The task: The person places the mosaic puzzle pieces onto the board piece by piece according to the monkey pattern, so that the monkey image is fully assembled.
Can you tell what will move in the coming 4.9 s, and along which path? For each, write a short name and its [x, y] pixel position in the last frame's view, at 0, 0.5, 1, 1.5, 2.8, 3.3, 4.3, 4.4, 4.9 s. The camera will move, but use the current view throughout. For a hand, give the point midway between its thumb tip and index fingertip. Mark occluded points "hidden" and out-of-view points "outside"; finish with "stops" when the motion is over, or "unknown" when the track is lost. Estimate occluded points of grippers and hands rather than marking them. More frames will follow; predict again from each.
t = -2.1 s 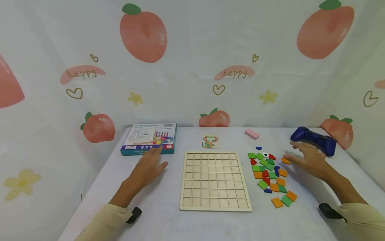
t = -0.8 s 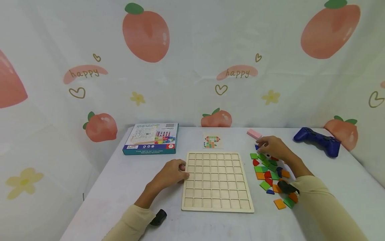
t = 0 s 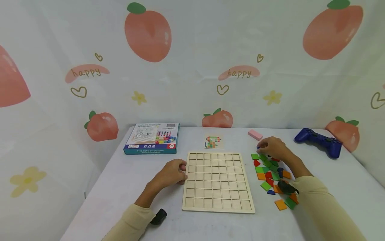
blue semicircle piece: [259, 147] [255, 154] [244, 164] [239, 168] stops
orange square piece: [289, 162] [289, 162] [289, 162] [289, 162] hidden [289, 162] [289, 161] [287, 160] [270, 158]
right hand: [257, 150] [253, 157] [240, 168] [235, 172] [265, 160] [288, 162] [290, 163] [288, 162] [269, 160]

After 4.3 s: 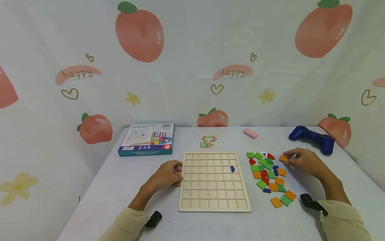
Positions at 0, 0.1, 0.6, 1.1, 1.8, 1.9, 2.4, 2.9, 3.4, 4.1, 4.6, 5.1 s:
orange square piece: [283, 159] [282, 158] [265, 157] [246, 161] [230, 167] [229, 168] stops
right hand: [285, 161] [283, 160] [264, 158] [244, 163] [228, 170] [227, 170] [225, 170] [225, 171] [233, 164] [259, 156] [271, 158] [272, 159]

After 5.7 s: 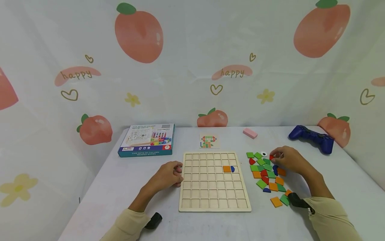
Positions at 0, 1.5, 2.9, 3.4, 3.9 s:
red quarter-circle piece: [272, 157] [234, 158] [225, 162] stops
right hand: [272, 160] [231, 160] [230, 161] [250, 167] [262, 170]

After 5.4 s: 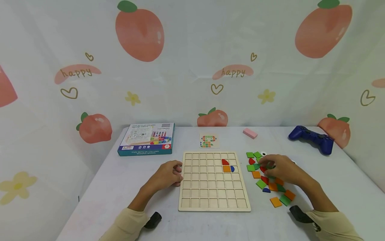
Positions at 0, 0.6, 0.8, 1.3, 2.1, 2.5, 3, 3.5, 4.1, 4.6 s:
red quarter-circle piece: [263, 169] [264, 170] [264, 170] [263, 170] [244, 171] [231, 173] [227, 174] stops
right hand: [261, 171] [263, 172] [262, 172] [260, 173] [240, 174] [227, 176] [223, 178] [225, 177] [232, 170] [253, 162]

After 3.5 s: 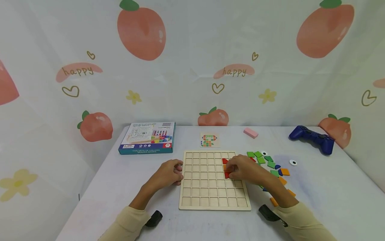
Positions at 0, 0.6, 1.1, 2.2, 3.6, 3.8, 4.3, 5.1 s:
green square piece: [271, 165] hidden hidden [271, 163] [249, 162] [241, 164] [228, 169] [220, 174]
right hand: [226, 176] [233, 169] [253, 162] [271, 164] [246, 164] [240, 166] [225, 171] [217, 177]

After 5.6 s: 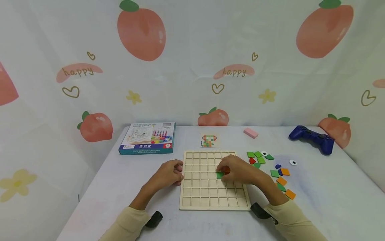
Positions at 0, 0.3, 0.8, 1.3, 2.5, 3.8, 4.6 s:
round white eye piece: [264, 154] [264, 154] hidden hidden [264, 157] [239, 159] [223, 167]
right hand: [218, 178] [221, 172] [240, 159] [259, 154] [264, 159] [237, 160] [220, 169]

